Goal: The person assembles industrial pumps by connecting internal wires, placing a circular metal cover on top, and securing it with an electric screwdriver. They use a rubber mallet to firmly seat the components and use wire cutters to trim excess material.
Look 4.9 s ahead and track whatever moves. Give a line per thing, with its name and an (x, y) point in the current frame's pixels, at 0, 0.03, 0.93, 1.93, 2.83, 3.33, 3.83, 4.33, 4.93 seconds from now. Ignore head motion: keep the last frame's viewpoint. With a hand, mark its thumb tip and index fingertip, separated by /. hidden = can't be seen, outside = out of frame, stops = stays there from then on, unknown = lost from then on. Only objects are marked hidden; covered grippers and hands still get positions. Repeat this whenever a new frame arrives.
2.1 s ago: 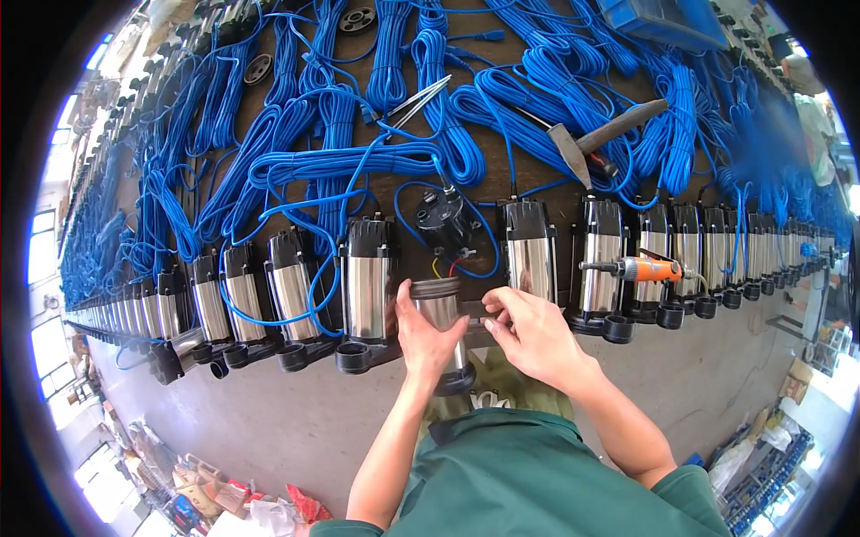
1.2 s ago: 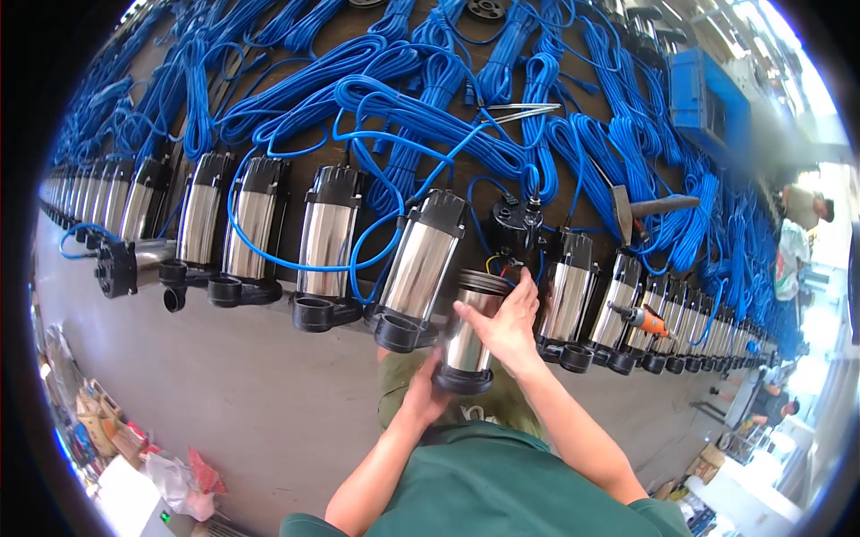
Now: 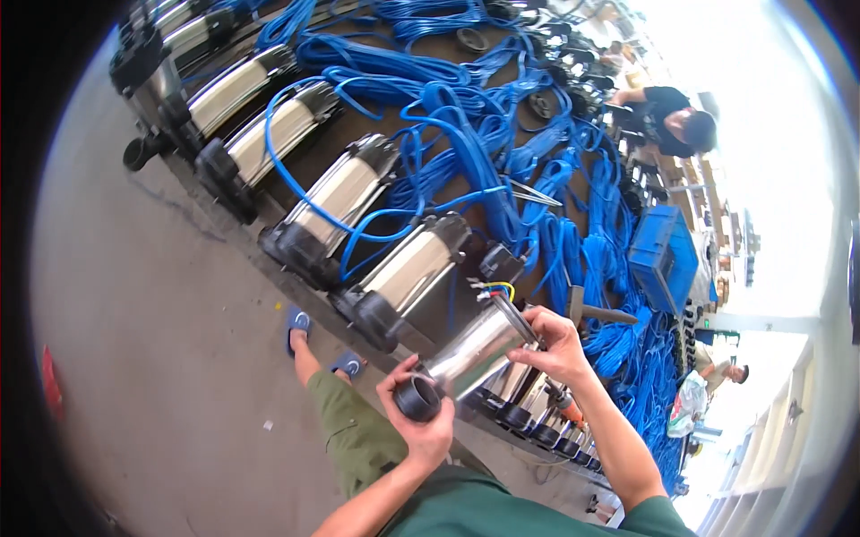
stainless steel pump body with black base: (464, 357) (468, 353) (397, 364) (424, 365) stops
round grey metal cover with holes: (515, 320) (519, 317) (487, 389) (498, 396) (508, 394) (503, 397) (499, 396) (505, 395) (483, 399)
left hand: (444, 396)/(408, 377) (444, 392)/(408, 373) (403, 402)/(390, 396) (492, 435)/(478, 431) (483, 405)/(485, 423) (478, 402)/(475, 426) (455, 393)/(463, 413) (453, 367)/(470, 392) (440, 379)/(437, 397)
right hand: (510, 358)/(535, 344) (511, 356)/(536, 342) (493, 403)/(502, 391) (518, 398)/(499, 395) (524, 399)/(504, 390) (511, 410)/(503, 394) (503, 405)/(491, 394) (516, 385)/(491, 380) (490, 403)/(474, 393)

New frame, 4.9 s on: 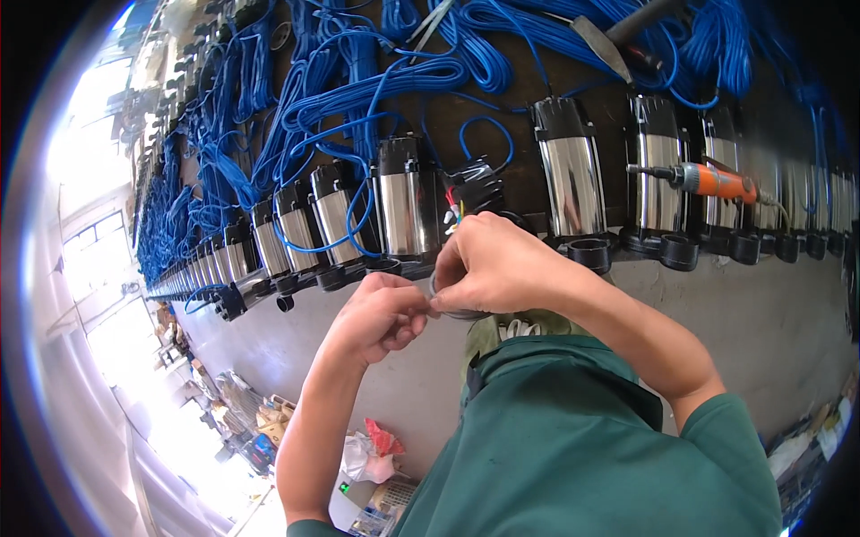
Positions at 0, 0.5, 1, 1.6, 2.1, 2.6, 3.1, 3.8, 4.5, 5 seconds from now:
round grey metal cover with holes: (454, 295) (463, 285) (477, 281) stops
left hand: (423, 295)/(427, 312) (444, 297)/(449, 303) (484, 303)/(488, 307) (480, 310)/(478, 315) (470, 318)/(473, 322) (469, 314)/(469, 320) (473, 312)/(476, 318) (473, 298)/(483, 300) (478, 299)/(487, 298) (466, 280)/(477, 284)
right hand: (448, 303)/(453, 290) (461, 315)/(465, 291) (496, 303)/(500, 285) (494, 313)/(491, 295) (486, 323)/(481, 311) (486, 315)/(480, 301) (478, 320)/(475, 308) (486, 302)/(495, 285) stops

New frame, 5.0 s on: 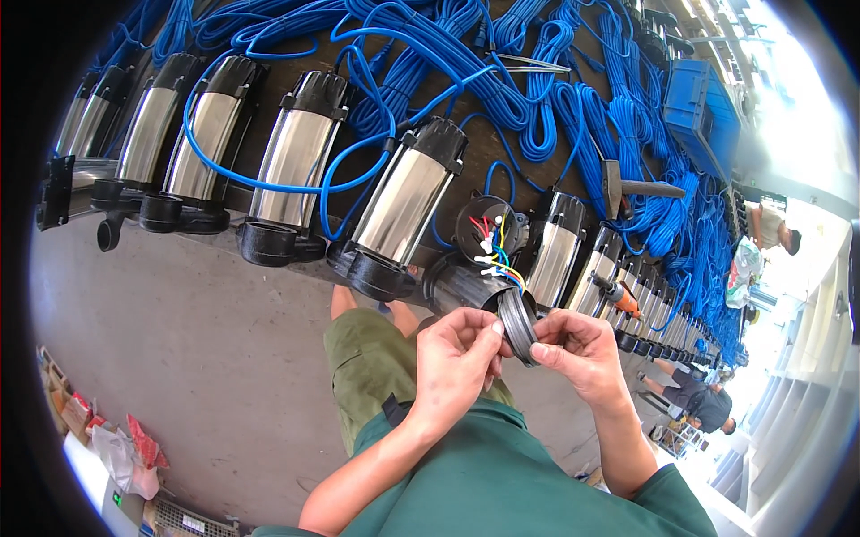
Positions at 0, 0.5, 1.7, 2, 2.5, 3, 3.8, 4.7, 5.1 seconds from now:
round grey metal cover with holes: (517, 326) (518, 325) (503, 320) (502, 323) (512, 326) (517, 328) (550, 296) stops
thin black rubber O-ring: hidden hidden hidden hidden (462, 331) (487, 367) (489, 342) (495, 353) (491, 362)
left hand: (497, 321)/(500, 326) (509, 343)/(507, 341) (462, 302)/(463, 309) (472, 331)/(470, 336) (443, 309)/(451, 303) (480, 379)/(481, 387) (471, 356)/(481, 363) (460, 370)/(486, 352) (451, 360)/(478, 359)
right hand: (533, 351)/(532, 335) (532, 353)/(534, 333) (506, 357)/(517, 339) (505, 355)/(513, 341) (510, 352)/(514, 339) (521, 348)/(524, 340) (591, 284)/(581, 278) (486, 382)/(499, 381) (505, 379)/(515, 374)

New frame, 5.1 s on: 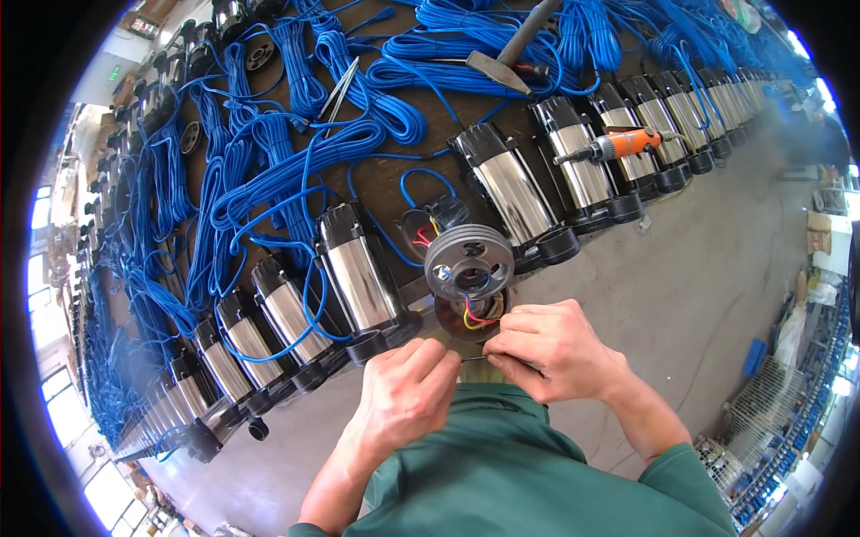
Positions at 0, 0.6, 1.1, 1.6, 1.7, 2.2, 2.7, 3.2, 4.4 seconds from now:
round grey metal cover with holes: (469, 264) (469, 264) (469, 264) (469, 264) (469, 264) (469, 264) (469, 264) (469, 264) (466, 312)
thin black rubber O-ring: (472, 352) (483, 329) (465, 340) (469, 368) (472, 365) (466, 337) (456, 340) (454, 342) (471, 351)
left hand: (444, 369)/(453, 360) (465, 355)/(467, 308) (421, 353)/(422, 348) (456, 387)/(459, 381) (448, 390)/(449, 389) (395, 343)/(400, 349) (426, 328)/(460, 322) (439, 326)/(458, 334) (438, 319)/(440, 297)
right hand: (496, 357)/(497, 349) (514, 335)/(512, 327) (514, 340)/(515, 332) (495, 371)/(496, 364) (502, 359)/(504, 353) (512, 324)/(534, 350) (498, 321)/(503, 341) (466, 343)/(471, 365) (491, 318)/(483, 298)

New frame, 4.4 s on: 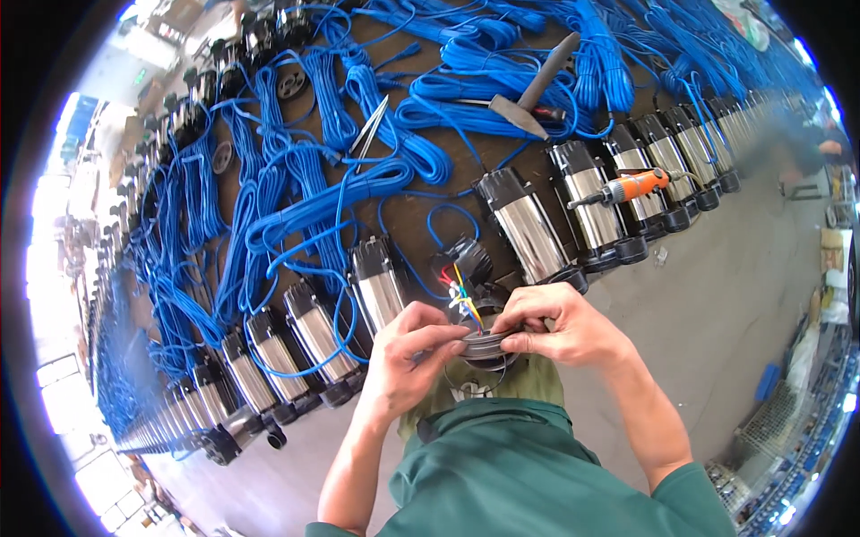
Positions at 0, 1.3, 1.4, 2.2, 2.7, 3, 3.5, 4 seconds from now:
round grey metal cover with holes: (484, 344) (479, 332) (479, 332) (478, 333) (478, 333) (478, 337) (482, 331) (478, 327)
left hand: (458, 349)/(461, 330) (441, 356)/(444, 346) (441, 357)/(444, 349) (443, 354)/(449, 344) (443, 356)/(446, 342) (439, 361)/(444, 347) (438, 369)/(446, 353) (445, 357)/(444, 357)
right hand: (505, 350)/(499, 332) (494, 318)/(486, 300) (496, 317)/(486, 300) (495, 325)/(486, 305) (498, 323)/(489, 307) (499, 321)/(493, 310) (500, 321)/(495, 313) (495, 313)/(489, 306)

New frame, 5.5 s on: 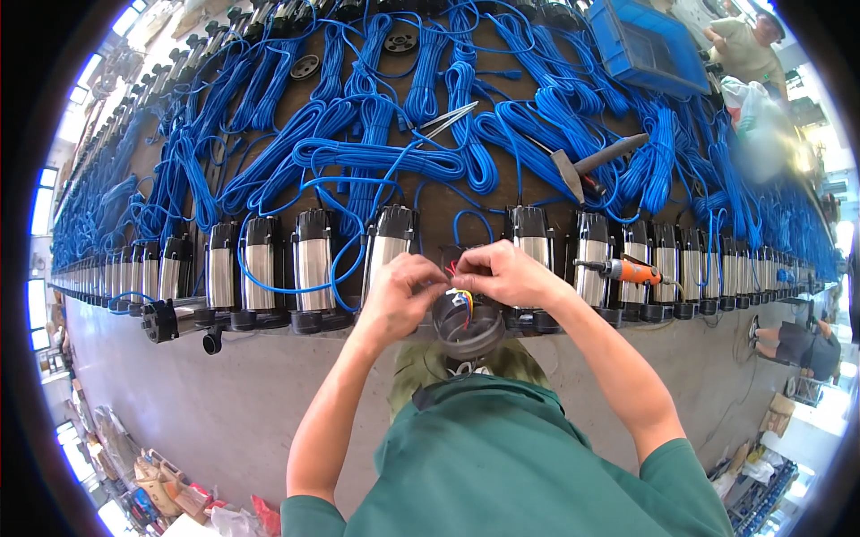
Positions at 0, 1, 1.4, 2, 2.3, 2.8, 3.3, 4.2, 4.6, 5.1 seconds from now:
thin black rubber O-ring: (450, 286) (459, 299) (464, 291) (467, 292) (468, 293) hidden hidden hidden hidden (447, 300)
left hand: (444, 287)/(442, 281) (435, 304)/(438, 299) (440, 299)/(446, 294) (470, 311)/(460, 317) (455, 306)/(456, 304) (466, 320)/(462, 319) (432, 315)/(425, 315) (441, 311)/(444, 307) (419, 309)/(415, 312) (417, 309)/(424, 316)
right hand: (458, 283)/(463, 278) (480, 287)/(479, 289) (480, 286)/(479, 287) (481, 295)/(486, 296) (487, 280)/(490, 284) (472, 307)/(475, 305) (438, 305)/(441, 302) (441, 302)/(439, 298) (445, 289)/(444, 289) (479, 284)/(475, 284)

